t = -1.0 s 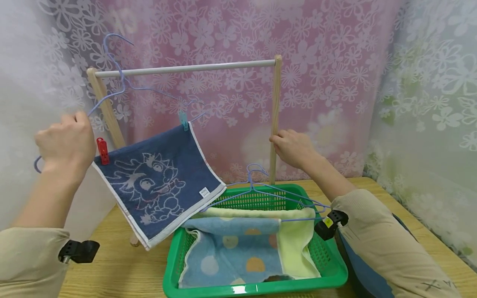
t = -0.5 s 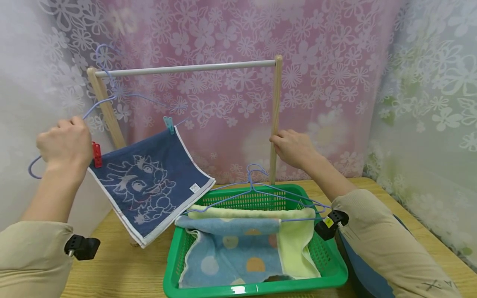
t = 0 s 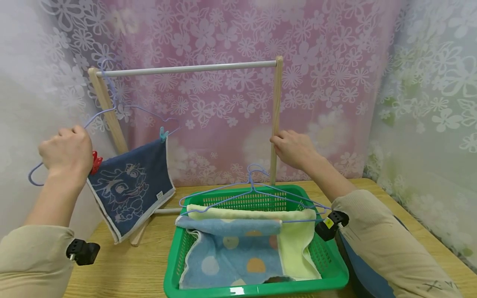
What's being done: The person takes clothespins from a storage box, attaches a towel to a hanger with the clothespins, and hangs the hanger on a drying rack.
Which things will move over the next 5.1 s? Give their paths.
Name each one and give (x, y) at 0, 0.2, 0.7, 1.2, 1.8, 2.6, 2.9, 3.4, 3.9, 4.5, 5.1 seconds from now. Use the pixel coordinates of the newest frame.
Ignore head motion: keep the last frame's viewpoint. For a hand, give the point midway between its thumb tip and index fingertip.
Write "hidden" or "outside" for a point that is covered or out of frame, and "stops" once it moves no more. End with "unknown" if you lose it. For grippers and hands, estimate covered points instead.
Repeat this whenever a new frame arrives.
left hand: (84, 138) (83, 140) (87, 147) (89, 152) (147, 151) (213, 187) (222, 200) (216, 201) (215, 203) (212, 199) (212, 196)
right hand: (277, 145) (277, 145) (277, 145) (277, 145) (281, 148) (310, 196) (316, 215) (325, 241) stops

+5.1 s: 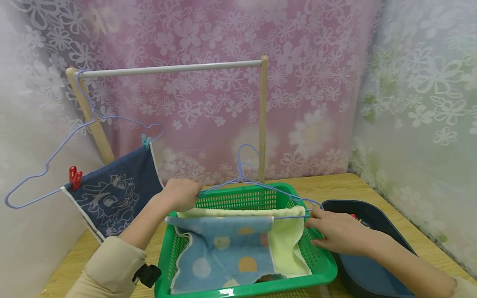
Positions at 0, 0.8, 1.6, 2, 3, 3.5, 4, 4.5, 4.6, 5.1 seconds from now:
blue hanger with polka-dot towel: (223, 236) (223, 224) (223, 206) (223, 204) (224, 204) (224, 203) stops
left hand: (201, 197) (194, 185) (187, 168) (187, 167) (188, 168) (188, 166) (185, 159) (182, 155) (180, 156) (177, 159)
right hand: (313, 238) (314, 235) (316, 233) (331, 217) (343, 214) (344, 217) stops

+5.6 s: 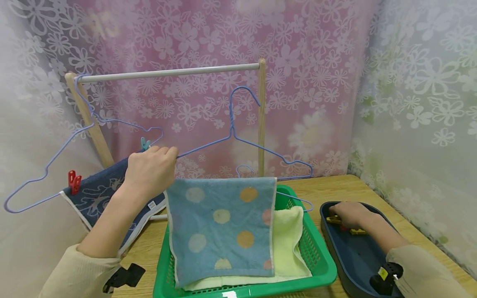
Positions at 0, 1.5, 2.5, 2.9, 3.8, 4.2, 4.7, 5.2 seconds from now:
yellow clothespin: (333, 219) (329, 189) (299, 186) (271, 182) (212, 171) (197, 175) (189, 176) (182, 177)
right hand: (340, 220) (333, 189) (310, 189) (283, 184) (223, 173) (200, 174) (193, 174) (186, 174)

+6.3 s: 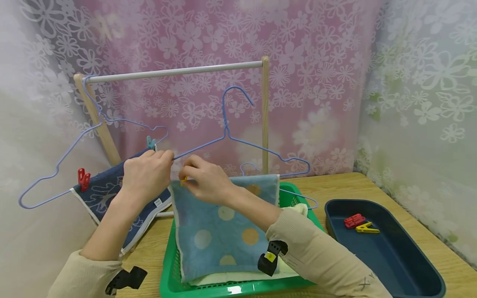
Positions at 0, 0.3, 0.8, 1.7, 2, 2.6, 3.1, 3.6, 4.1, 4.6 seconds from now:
blue hanger with polka-dot towel: (225, 209) (225, 208) (225, 206) (225, 199) stops
right hand: (188, 181) (187, 182) (199, 176) (261, 174) (286, 172) (327, 172) (344, 182) (353, 199) (356, 210) (353, 216)

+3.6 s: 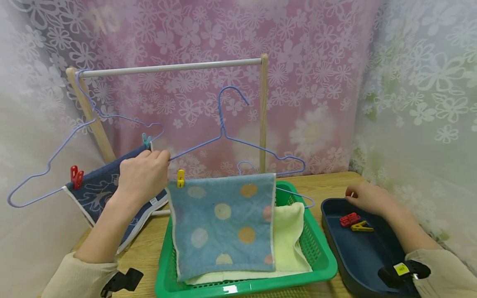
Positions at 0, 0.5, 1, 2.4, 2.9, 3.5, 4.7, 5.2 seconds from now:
red clothespin: (348, 218) (348, 218) (348, 218) (346, 213) (356, 213) (351, 202) (338, 186) (332, 174)
right hand: (349, 198) (352, 209) (348, 215) (351, 213) (356, 210) (354, 199) (346, 188) (340, 175)

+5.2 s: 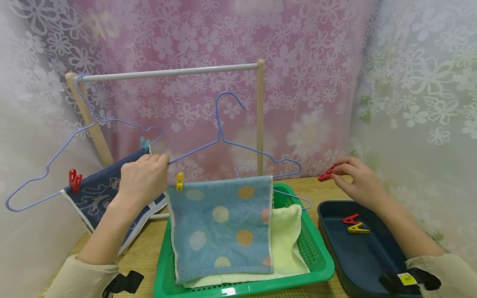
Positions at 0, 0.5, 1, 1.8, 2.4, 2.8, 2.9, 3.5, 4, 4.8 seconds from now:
blue hanger with polka-dot towel: (220, 200) (220, 200) (220, 200) (220, 200) (222, 201) (221, 201) (221, 201) (221, 200) (219, 200) (202, 185)
yellow clothespin: (180, 181) (179, 182) (179, 181) (179, 182) (180, 182) (179, 182) (179, 181) (178, 180) (174, 178) (150, 168)
red clothespin: (326, 174) (313, 167) (288, 168) (268, 175) (267, 181) (266, 182) (265, 181) (267, 174) (264, 170) (244, 148)
left hand: (169, 169) (168, 170) (168, 169) (167, 170) (168, 169) (166, 169) (165, 169) (164, 168) (160, 165) (134, 155)
right hand: (336, 176) (319, 173) (298, 172) (277, 177) (274, 179) (273, 178) (273, 179) (279, 174) (303, 167) (286, 157)

